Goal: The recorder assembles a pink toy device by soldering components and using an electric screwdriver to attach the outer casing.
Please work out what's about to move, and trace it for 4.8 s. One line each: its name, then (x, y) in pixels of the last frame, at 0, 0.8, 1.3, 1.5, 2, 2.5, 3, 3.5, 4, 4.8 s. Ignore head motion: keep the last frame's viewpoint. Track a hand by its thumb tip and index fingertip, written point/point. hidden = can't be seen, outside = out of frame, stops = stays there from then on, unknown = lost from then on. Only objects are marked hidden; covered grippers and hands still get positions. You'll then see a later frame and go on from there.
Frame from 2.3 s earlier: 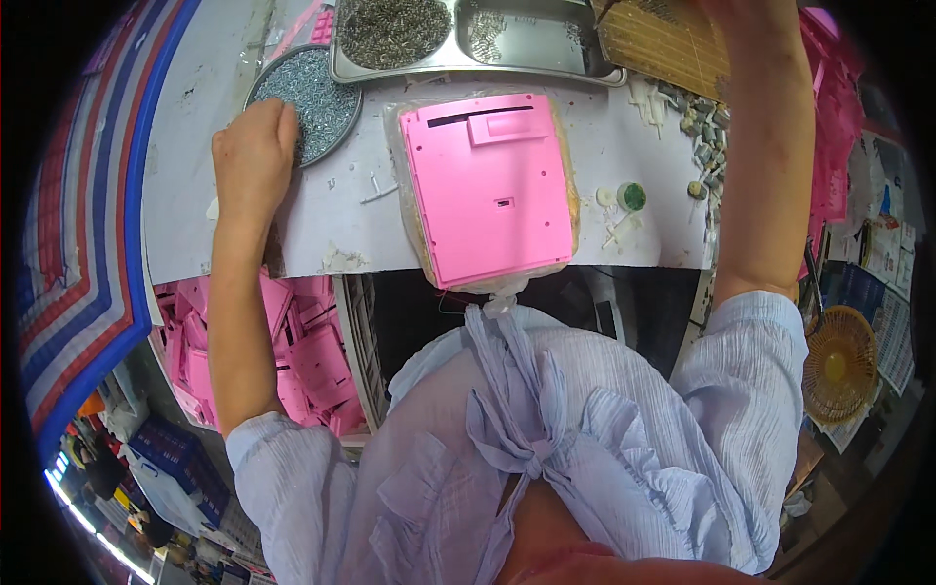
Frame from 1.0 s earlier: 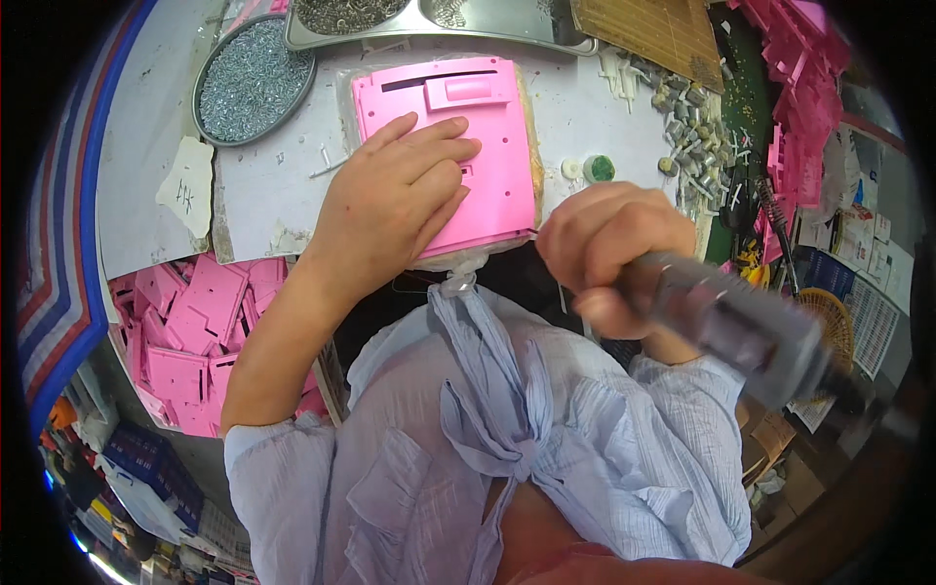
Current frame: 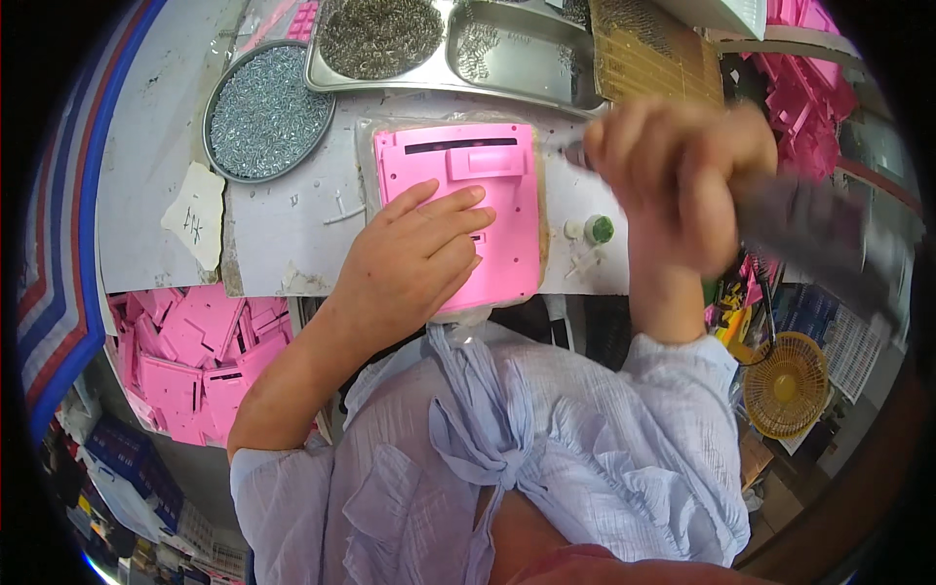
gray electric screwdriver: (782, 227) (757, 303) (676, 266) (642, 48) (524, 28) (607, 114) (563, 455) (564, 373) (548, 383) (546, 508)
left hand: (470, 259)/(456, 259) (448, 246)/(443, 235) (416, 244)/(400, 233) (411, 247)/(398, 251) (431, 257)/(423, 258) (419, 251)/(408, 242) (416, 272)/(398, 258) (284, 128)/(274, 126) (313, 170)/(301, 161) (414, 312)/(408, 301)
right hand: (641, 201)/(647, 190) (714, 419)/(665, 294) (575, 352)/(528, 216) (481, 68)/(457, 38) (336, 114)/(386, 91) (377, 188)/(391, 132) (458, 457)/(421, 314) (399, 377)/(420, 299) (375, 349)/(390, 324) (463, 503)/(453, 415)

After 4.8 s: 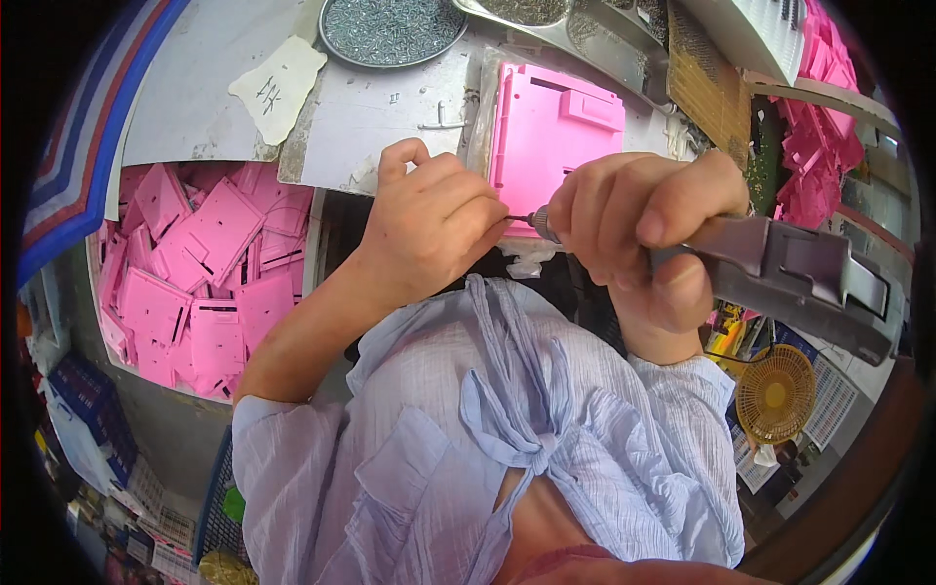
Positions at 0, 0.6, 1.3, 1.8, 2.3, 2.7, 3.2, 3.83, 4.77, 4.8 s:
closed pink toy casing: (556, 149) (556, 149) (556, 149) (556, 149) (517, 128) (158, 350) (145, 294) hidden hidden hidden
gray electric screwdriver: (760, 271) (696, 285) (759, 188) (741, 257) (822, 269) (816, 195) (843, 175) (834, 126) hidden hidden
left hand: (493, 229)/(498, 212) (470, 230)/(520, 192) (533, 203)/(569, 167) (545, 194)/(578, 166) (476, 128)/(455, 79) (162, 366)/(162, 393) (97, 288)/(80, 296) unknown
right hand: (673, 307)/(656, 224) (575, 271)/(591, 241) (719, 150)/(704, 159) (692, 219)/(687, 219) (841, 248)/(841, 233) (802, 153)/(793, 134) (794, 154)/(798, 119) (786, 148)/(823, 153) (594, 210)/(564, 191) (600, 205)/(571, 187)

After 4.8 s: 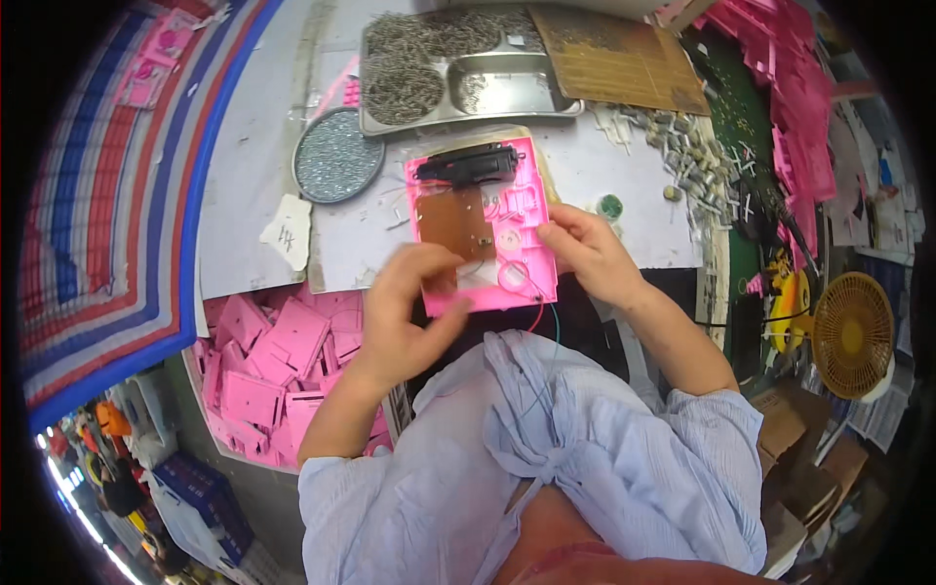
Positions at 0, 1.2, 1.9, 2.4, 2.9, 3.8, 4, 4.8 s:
open pink toy housing with circuit board: (481, 225) (486, 204) (485, 201) (485, 202) (487, 208) (486, 223) (480, 222) (485, 209)
left hand: (463, 302)/(461, 259) (486, 285)/(488, 262) (512, 289)/(522, 266) (507, 294)/(513, 271) (474, 337)/(471, 329) (456, 307)/(453, 294) (455, 307)/(452, 292) (460, 295)/(455, 278)
right hand: (536, 228)/(514, 224) (546, 243)/(547, 178) (530, 251)/(522, 223) (522, 263)/(514, 233) (474, 298)/(469, 276) outside outside (529, 247)/(521, 229)

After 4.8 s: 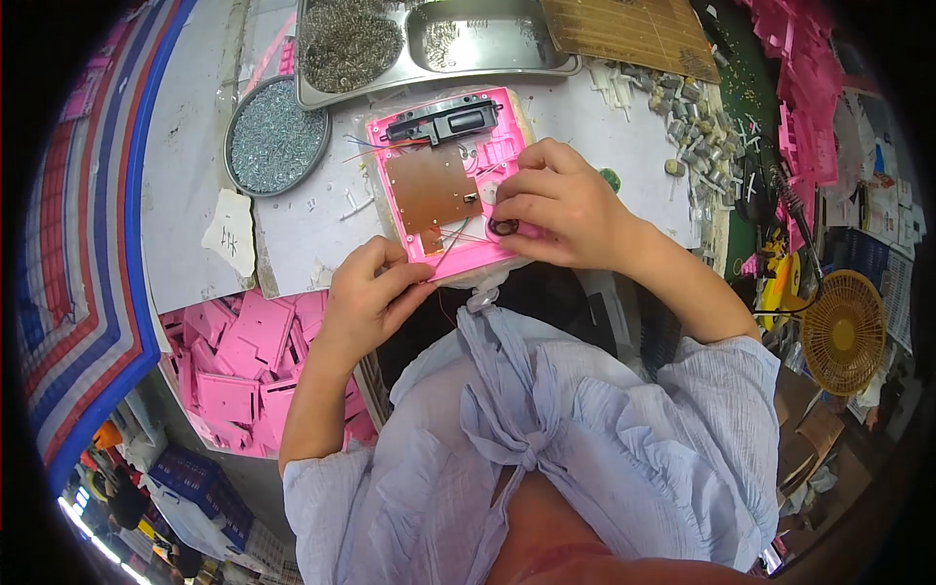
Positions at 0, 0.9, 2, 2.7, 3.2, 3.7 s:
white plastic latch: hidden hidden (583, 225) (554, 255) (560, 195) (500, 192)
left hand: (432, 289)/(424, 271) (424, 293)/(419, 275) (504, 180)/(498, 167) (498, 233)/(492, 210) (474, 182)/(470, 173) (454, 194)/(452, 188)
right hand: (510, 232)/(502, 215) (529, 217)/(528, 189) (581, 237)/(587, 201) (560, 264)/(549, 226) (574, 209)/(569, 179) (528, 208)/(515, 182)

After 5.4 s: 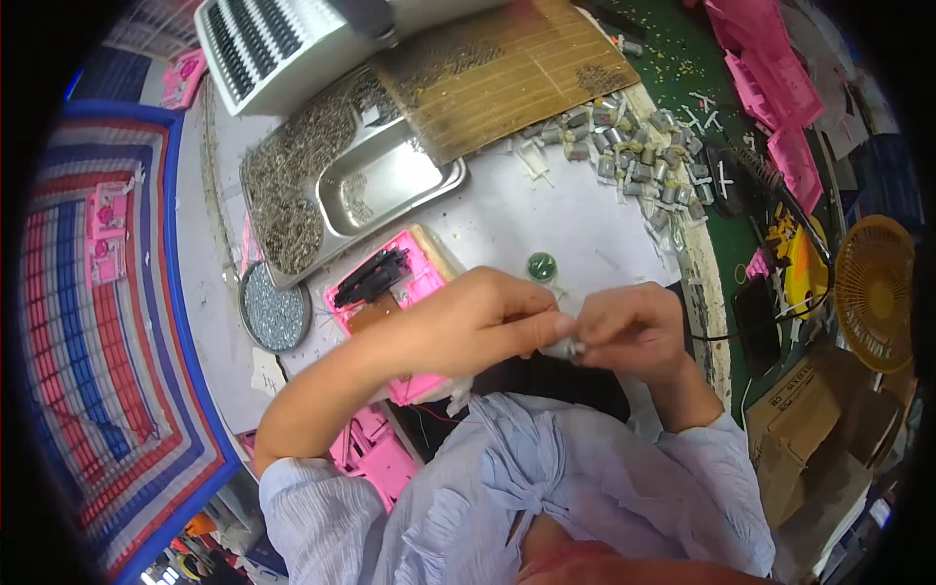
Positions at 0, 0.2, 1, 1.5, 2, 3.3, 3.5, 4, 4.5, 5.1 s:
small silver motor: (565, 348) (575, 338) (591, 311) (562, 252) (552, 258) (459, 366) (456, 363) (475, 319) (430, 278) (436, 271)
left hand: (551, 317)/(533, 329) (525, 76)/(524, 68) (489, 41)/(479, 39) (561, 101)/(565, 93) (464, 364)/(468, 355) (456, 370)/(440, 364) (451, 370)/(437, 365) (436, 301)/(430, 290) (429, 342)/(421, 330) (381, 334)/(348, 309)
right hand: (572, 361)/(580, 341) (595, 375)/(607, 351) (606, 356)/(618, 327) (577, 266)/(554, 236) (562, 274)/(534, 241) (481, 372)/(457, 363) (477, 368)/(454, 360) (495, 328)/(475, 310) (447, 280)/(432, 263) (451, 272)/(441, 255)

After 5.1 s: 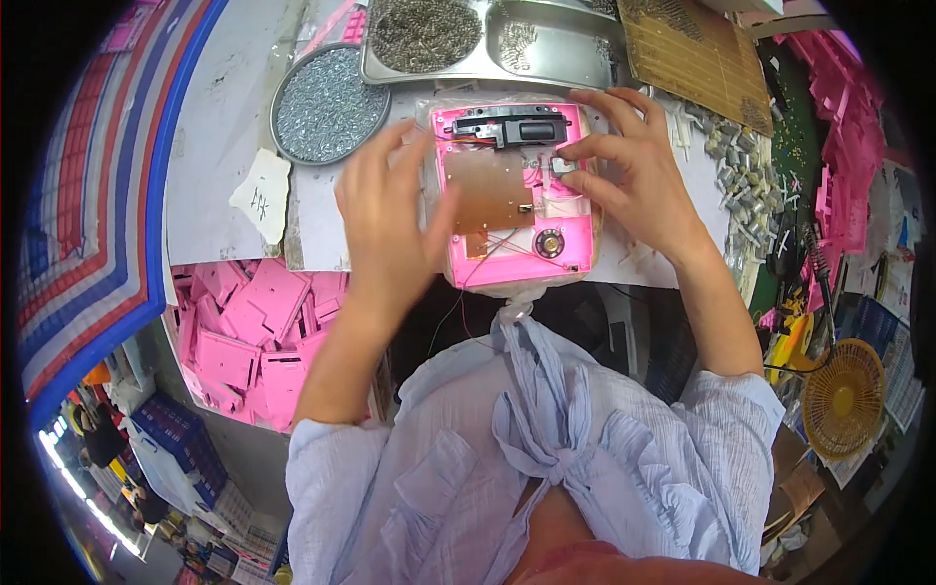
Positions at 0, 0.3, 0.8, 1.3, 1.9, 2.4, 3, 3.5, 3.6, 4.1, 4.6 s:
black soldering iron: (820, 275) (820, 275) (820, 275) (820, 275) (820, 275) (823, 326) (697, 243) (680, 235) (680, 234) (657, 251) (659, 254)
left hand: (464, 199)/(449, 149) (465, 205)/(458, 198) (452, 208)/(447, 180) (548, 177)/(553, 164) (543, 173)/(541, 163) (547, 206)/(552, 195) (540, 187)/(539, 178) (537, 185)/(541, 175) (538, 184)/(542, 175) (547, 186)/(545, 177) (545, 186)/(543, 178)
right hand: (574, 175)/(573, 153) (570, 168)/(560, 140) (520, 185)/(510, 170) (568, 180)/(571, 169) (816, 315)/(809, 306) (832, 370)/(831, 345) (669, 265)/(678, 244) (652, 253)/(662, 233) (652, 253)/(662, 233) (627, 273)/(644, 254) (628, 273)/(645, 257)

